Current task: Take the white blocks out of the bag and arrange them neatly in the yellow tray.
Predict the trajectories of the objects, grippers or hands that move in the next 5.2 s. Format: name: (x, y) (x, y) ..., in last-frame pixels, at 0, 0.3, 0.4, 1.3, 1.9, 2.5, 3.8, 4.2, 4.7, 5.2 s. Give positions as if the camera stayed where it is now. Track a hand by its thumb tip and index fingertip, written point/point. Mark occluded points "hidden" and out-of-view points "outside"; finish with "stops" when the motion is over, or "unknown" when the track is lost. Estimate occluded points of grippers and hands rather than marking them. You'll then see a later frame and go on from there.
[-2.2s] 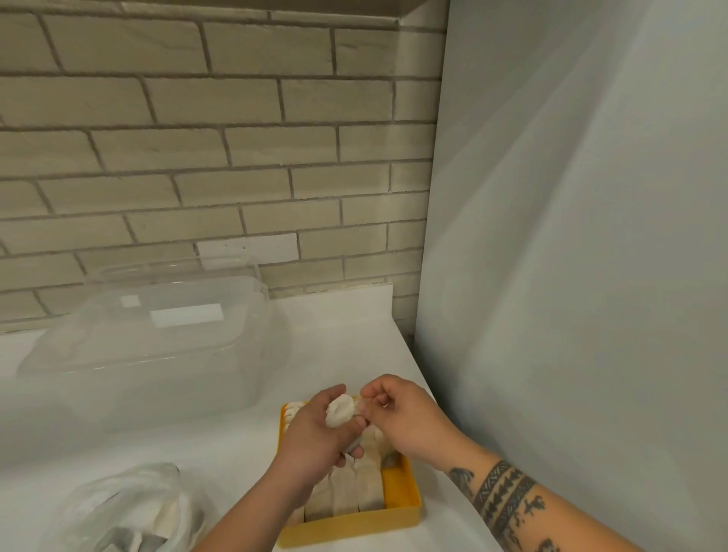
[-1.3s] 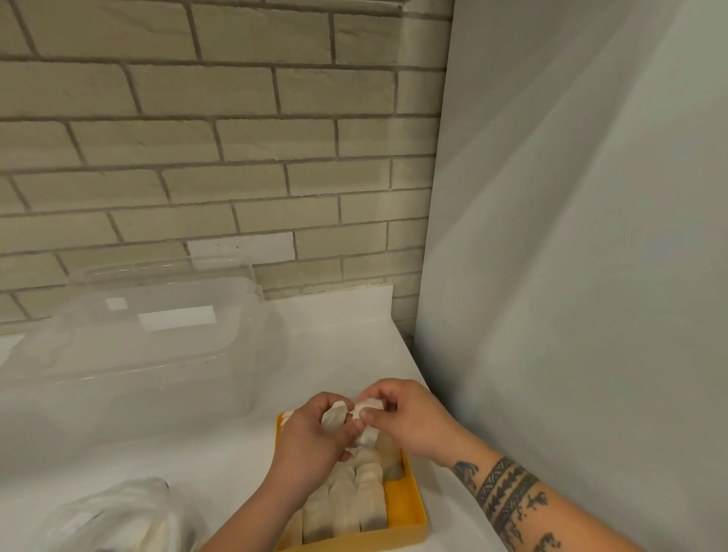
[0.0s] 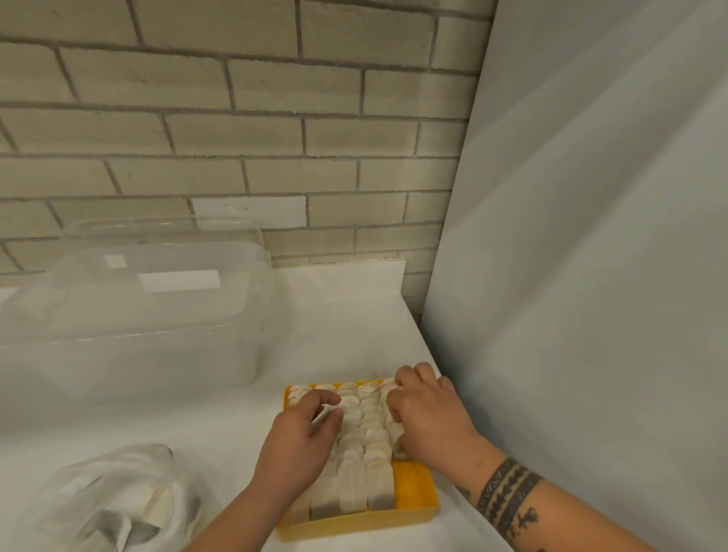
clear plastic bag: (116, 506) (116, 506) (116, 506) (116, 506) (116, 506) (116, 506) (116, 506) (116, 506) outside (75, 547)
white block: (326, 414) (326, 416) (326, 414) (371, 421) (394, 405) (401, 451) hidden hidden hidden hidden
left hand: (337, 410)/(342, 406) (338, 412)/(342, 407) (337, 411)/(341, 404) (397, 432)/(380, 372) (373, 416)/(370, 405) (321, 443)/(329, 432) (321, 431)/(323, 413) (153, 432)/(165, 424) (85, 540)/(104, 500) (109, 533)/(124, 501)
right hand: (399, 431)/(394, 407) (399, 437)/(395, 415) (398, 437)/(396, 415) (370, 414)/(368, 413) (392, 394)/(389, 393) (410, 431)/(393, 418) (381, 439)/(378, 426) (201, 468)/(209, 457) (158, 491)/(153, 479) (139, 505)/(195, 473)

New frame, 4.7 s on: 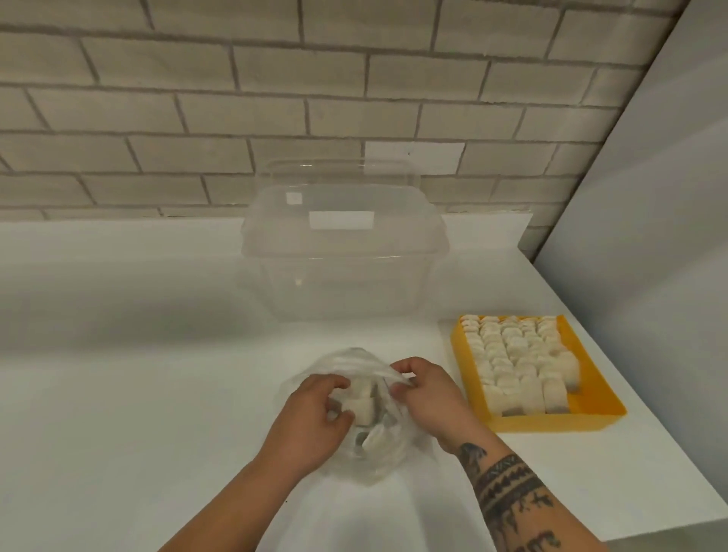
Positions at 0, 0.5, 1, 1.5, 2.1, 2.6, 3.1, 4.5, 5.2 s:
clear plastic bag: (358, 415) (362, 412) (353, 405) (346, 407) (349, 418) (350, 426) (345, 408) stops
handful of white blocks: hidden hidden hidden hidden (341, 390) (312, 385) (285, 401) (274, 395) (300, 388)
white block: hidden hidden hidden hidden hidden hidden hidden (327, 413) (329, 335)
left hand: (350, 411)/(355, 385) (366, 409)/(367, 389) (376, 422)/(368, 399) (326, 389)/(337, 377) (316, 385)/(330, 375) (308, 348)/(326, 355) (292, 364)/(301, 368) (278, 349)/(279, 372) (311, 364)/(319, 350)
right hand: (396, 383)/(389, 374) (390, 390)/(418, 373) (405, 410)/(402, 391) (368, 408)/(345, 405) (353, 392)/(358, 392) (327, 356)/(324, 364) (335, 389)/(358, 385) (331, 425)/(313, 398) (325, 343)/(336, 339)

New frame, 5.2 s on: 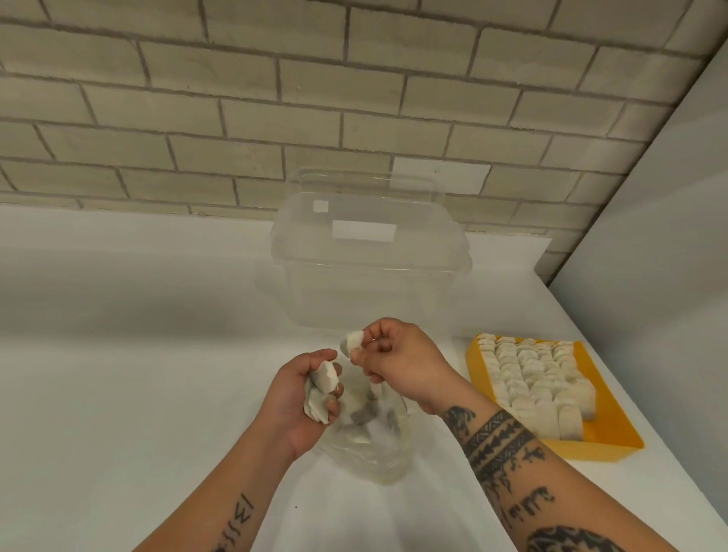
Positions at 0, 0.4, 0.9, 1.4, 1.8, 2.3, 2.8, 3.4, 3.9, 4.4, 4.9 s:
handful of white blocks: (320, 393) (309, 391) (314, 412) (455, 395) (539, 383) (554, 392) (545, 398) (543, 398) (552, 387) (609, 400) (587, 398)
white block: (353, 343) (314, 375) hidden hidden hidden hidden hidden hidden hidden hidden hidden
white block: hidden (361, 433) (366, 409) (505, 350) (586, 337) (639, 372) (606, 413) hidden hidden hidden hidden
left hand: (332, 369)/(340, 357) (324, 356)/(330, 360) (334, 378)/(336, 377) (487, 360)/(484, 370) (563, 344)/(560, 351) (564, 358)/(565, 360) (552, 366)/(554, 369) (546, 362)/(550, 367) (545, 344)/(551, 367) (623, 364)/(606, 389) (605, 377)/(605, 383)
right hand: (349, 350)/(359, 347) (351, 375)/(339, 369) (374, 394)/(362, 394) (485, 341)/(484, 324) (565, 331)/(559, 312) (613, 362)/(610, 362) (604, 408)/(588, 401) (598, 404)/(590, 383) (586, 380)/(579, 374) (614, 352)/(614, 363) (614, 360)/(619, 358)

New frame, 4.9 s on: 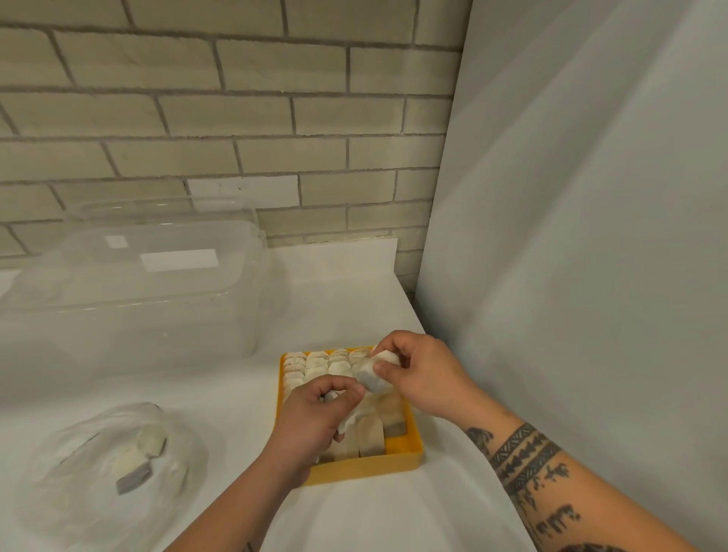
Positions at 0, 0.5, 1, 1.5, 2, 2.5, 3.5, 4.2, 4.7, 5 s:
handful of white blocks: (341, 410) (312, 406) (309, 404) hidden hidden hidden hidden hidden hidden hidden
white block: (378, 371) (394, 427) hidden hidden hidden hidden hidden hidden hidden hidden
white block: hidden hidden hidden (314, 395) (365, 382) (396, 420) hidden hidden hidden hidden
white block: hidden hidden hidden hidden hidden hidden hidden (273, 400) (296, 389) (304, 448)
left hand: (362, 383)/(363, 390) (328, 380)/(329, 387) (326, 378)/(325, 384) (290, 365)/(320, 381) (358, 388)/(357, 389) (308, 371)/(317, 375) (280, 371)/(304, 376) (238, 353)/(266, 372) (281, 398)/(279, 407) (275, 411)/(273, 395)
right hand: (373, 363)/(374, 361) (399, 418)/(389, 411) (395, 415)/(384, 394) (350, 398)/(357, 381) (360, 378)/(363, 374) (394, 407)/(392, 409) (400, 418)/(388, 401) (277, 384)/(276, 391) (285, 390)/(289, 383) (296, 446)/(299, 441)

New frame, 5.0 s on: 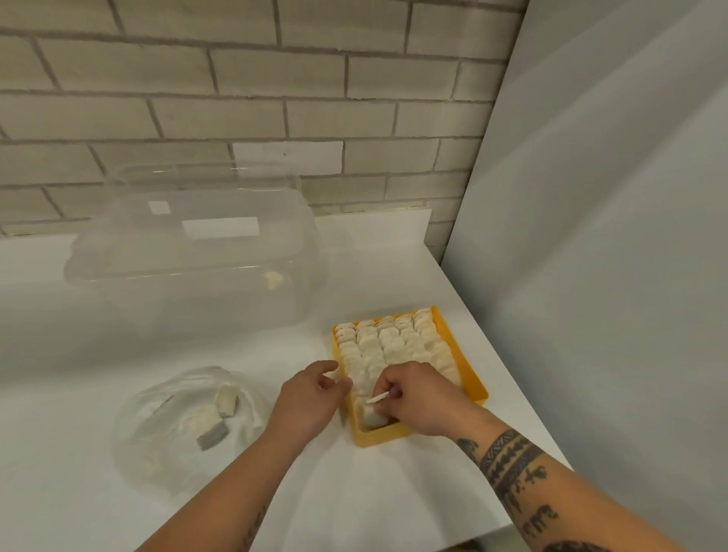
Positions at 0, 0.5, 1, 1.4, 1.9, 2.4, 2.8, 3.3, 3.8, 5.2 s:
clear plastic bag: (191, 432) (191, 432) (191, 432) (191, 432) (191, 432) (191, 432) (191, 432) (191, 432) (191, 432) (208, 439)
white block: hidden hidden hidden (334, 365) (386, 354) (391, 408) (390, 409) (389, 408) hidden hidden
left hand: (348, 375)/(339, 360) (345, 374)/(342, 356) (311, 348)/(330, 365) (314, 334)/(334, 344) (355, 359)/(354, 353) (352, 382)/(346, 353) (350, 384)/(345, 356) (350, 384)/(347, 358) (315, 363)/(318, 354) (180, 417)/(190, 421)
right hand: (374, 405)/(376, 401) (360, 418)/(375, 400) (359, 399)/(380, 390) (347, 361)/(351, 369) (387, 349)/(387, 347) (391, 415)/(388, 399) (388, 411)/(400, 393) (388, 412)/(398, 393) (361, 365)/(376, 365) (253, 431)/(273, 384)

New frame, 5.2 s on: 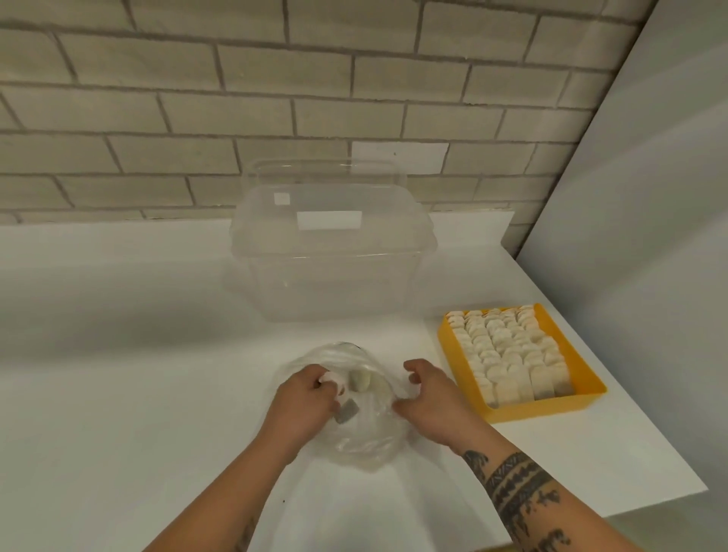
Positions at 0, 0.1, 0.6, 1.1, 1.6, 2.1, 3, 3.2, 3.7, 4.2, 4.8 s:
clear plastic bag: (355, 406) (351, 402) (340, 411) (344, 416) (344, 416) (340, 410) (345, 409) (349, 410) (346, 410) (348, 393) (341, 399)
white block: (346, 406) (346, 406) (346, 406) (329, 387) (310, 366) (277, 358) hidden hidden (291, 354) hidden hidden
white block: (361, 380) (361, 380) (361, 380) hidden hidden hidden (353, 363) (344, 334) hidden hidden hidden
left hand: (330, 385)/(339, 390) (319, 380)/(332, 381) (304, 385)/(319, 381) (281, 370)/(292, 365) (308, 328)/(324, 342) (296, 350)/(292, 352) (306, 358)/(291, 356) (302, 311)/(309, 326) (299, 356)/(302, 350) (299, 362)/(293, 363) (349, 408)/(334, 394)
right hand: (395, 402)/(402, 363) (391, 375)/(395, 340) (346, 440)/(370, 438) (340, 411)/(338, 397) (316, 349)/(318, 346) (368, 383)/(347, 383) (357, 359)/(356, 369) (347, 333)/(347, 334) (361, 399)/(382, 372) (391, 359)/(378, 333) (362, 433)/(354, 389)

